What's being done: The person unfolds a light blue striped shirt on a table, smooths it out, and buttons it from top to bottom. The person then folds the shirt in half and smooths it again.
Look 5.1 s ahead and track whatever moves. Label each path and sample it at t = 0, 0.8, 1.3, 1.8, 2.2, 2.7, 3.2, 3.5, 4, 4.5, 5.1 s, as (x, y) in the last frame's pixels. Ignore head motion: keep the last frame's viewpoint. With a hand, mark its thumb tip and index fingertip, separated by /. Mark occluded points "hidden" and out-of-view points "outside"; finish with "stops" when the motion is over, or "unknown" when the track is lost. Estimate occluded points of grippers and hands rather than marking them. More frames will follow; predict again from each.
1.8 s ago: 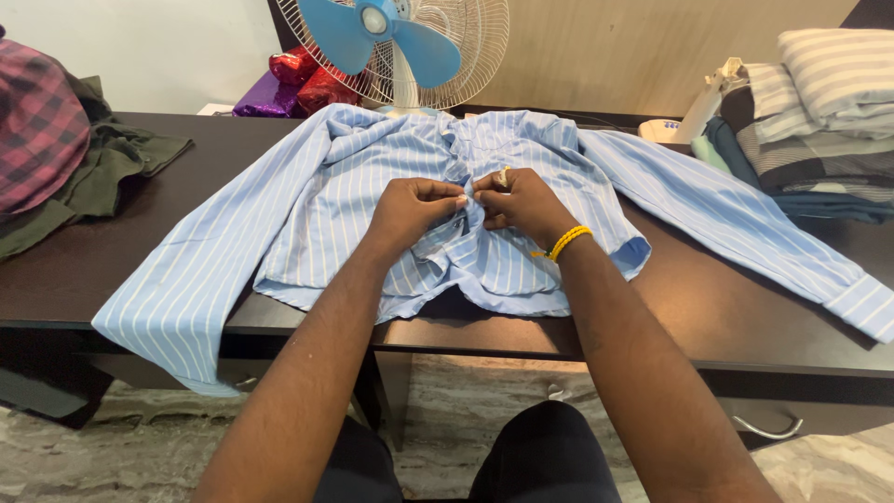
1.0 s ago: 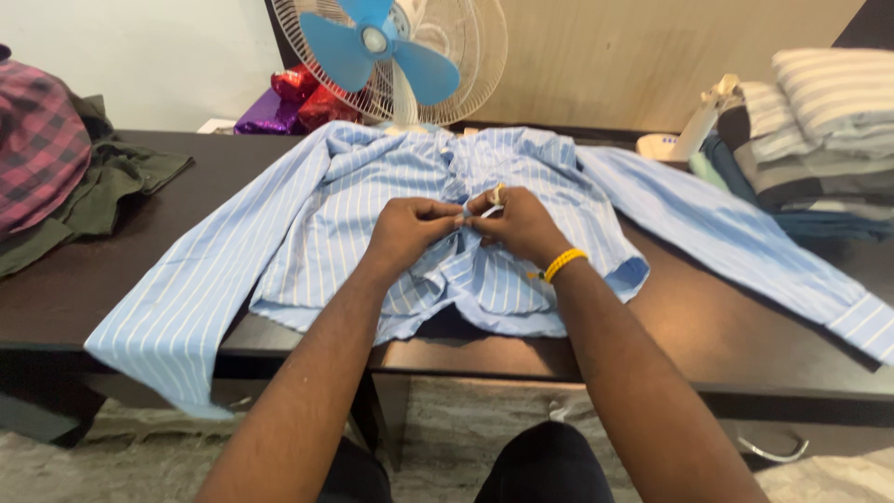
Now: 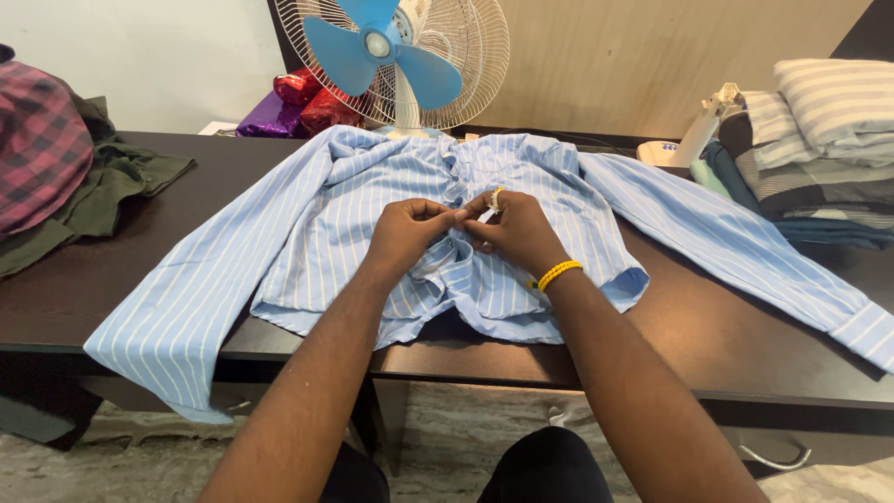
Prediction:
light blue striped shirt: (454, 238) (451, 240) (449, 241) (450, 239) (452, 240) (454, 241) (465, 250) (470, 254) (479, 273) (476, 262) (459, 268)
left hand: (456, 217)/(454, 220) (451, 215)/(448, 219) (447, 218)/(440, 203) (446, 222)/(459, 211) (445, 277)/(429, 274) (448, 297)/(440, 280) (440, 289)/(457, 265) (460, 335)/(448, 295) (481, 397)/(477, 357) (433, 301)/(417, 269) (419, 315)/(373, 295)
right hand: (461, 226)/(463, 220) (456, 225)/(462, 218) (456, 223)/(457, 221) (470, 220)/(466, 219) (475, 249)/(470, 241) (484, 292)/(480, 283) (515, 279)/(511, 270) (495, 296)/(514, 258) (532, 346)/(515, 321) (543, 298)/(543, 271) (562, 304)/(548, 292)

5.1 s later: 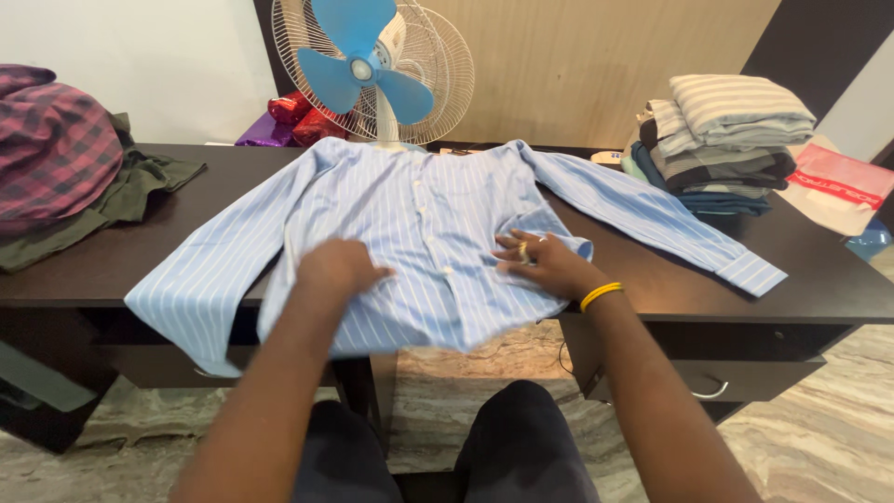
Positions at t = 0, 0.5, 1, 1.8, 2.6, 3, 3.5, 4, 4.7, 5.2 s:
light blue striped shirt: (426, 235) (438, 247) (438, 240) (437, 250) (440, 254) (437, 255) (427, 252) (431, 252) stops
left hand: (394, 272)/(357, 261) (390, 237)/(364, 210) (373, 225)/(332, 219) (353, 222)/(299, 209) (367, 210)/(308, 193) (348, 207)/(325, 186) (329, 215)/(311, 190) (330, 217)/(326, 204) (201, 232)/(197, 265) (243, 300)/(251, 319)
right hand: (508, 259)/(500, 255) (454, 265)/(475, 233) (514, 241)/(511, 238) (473, 232)/(490, 205) (497, 221)/(509, 199) (508, 218)/(517, 196) (510, 204)/(531, 200) (452, 216)/(456, 183) (244, 324)/(240, 323) (256, 269)/(256, 263)

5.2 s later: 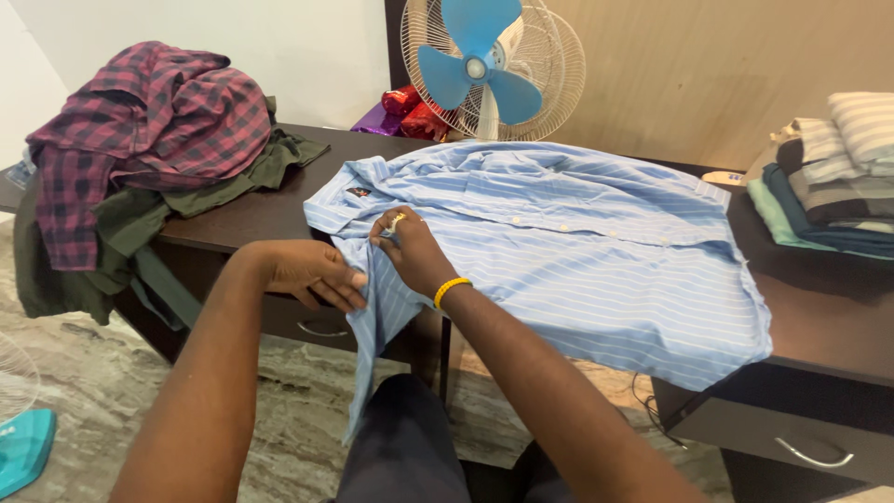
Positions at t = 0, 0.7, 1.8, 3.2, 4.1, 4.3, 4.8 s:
light blue striped shirt: (538, 249) (538, 253) (561, 249) (521, 239) (544, 236) (535, 227) (533, 223)
left hand: (359, 269)/(359, 288) (367, 322)/(341, 323) (405, 111)/(434, 108) (415, 243)/(418, 226) (410, 215)/(403, 220) (398, 220)/(402, 206) (349, 209)/(347, 195)
right hand: (375, 243)/(376, 236) (381, 236)/(385, 232) (456, 252)/(475, 230) (671, 197)/(673, 188) (689, 263)/(693, 236) (682, 244)/(693, 223) (594, 235)/(623, 202)

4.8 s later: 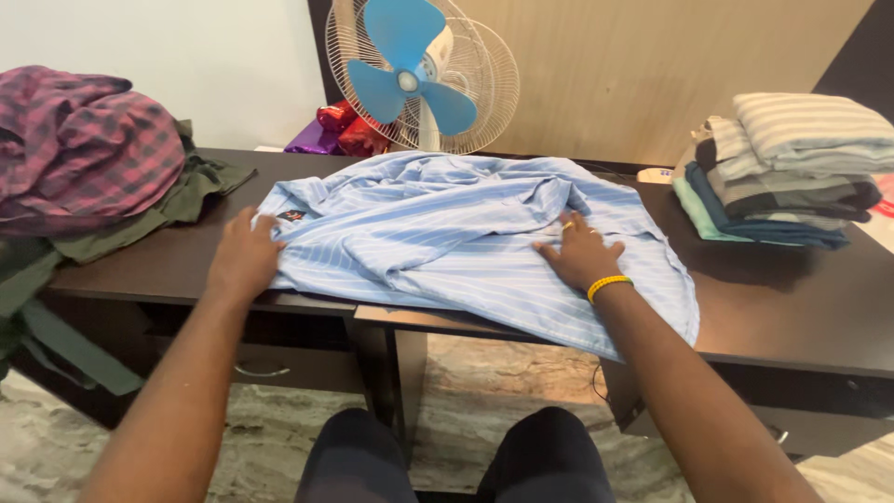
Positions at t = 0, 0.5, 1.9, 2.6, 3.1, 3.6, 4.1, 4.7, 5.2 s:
light blue striped shirt: (475, 238) (466, 245) (466, 262) (464, 266) (469, 263) (465, 264) (467, 261) (475, 256) (478, 258)
left hand: (281, 236)/(278, 221) (385, 286)/(371, 243) (403, 158)/(404, 180) (422, 183)/(404, 189) (442, 207)/(416, 189) (425, 190)/(416, 188) (453, 220)/(442, 220) (380, 262)/(356, 233) (358, 318)/(324, 263)
right hand: (536, 245)/(561, 210) (569, 209)/(562, 206) (525, 227)/(533, 204) (553, 218)/(566, 196) (563, 197)/(583, 175) (591, 189)/(598, 166) (607, 199)/(593, 181) (550, 208)/(553, 198) (530, 217)/(543, 198)

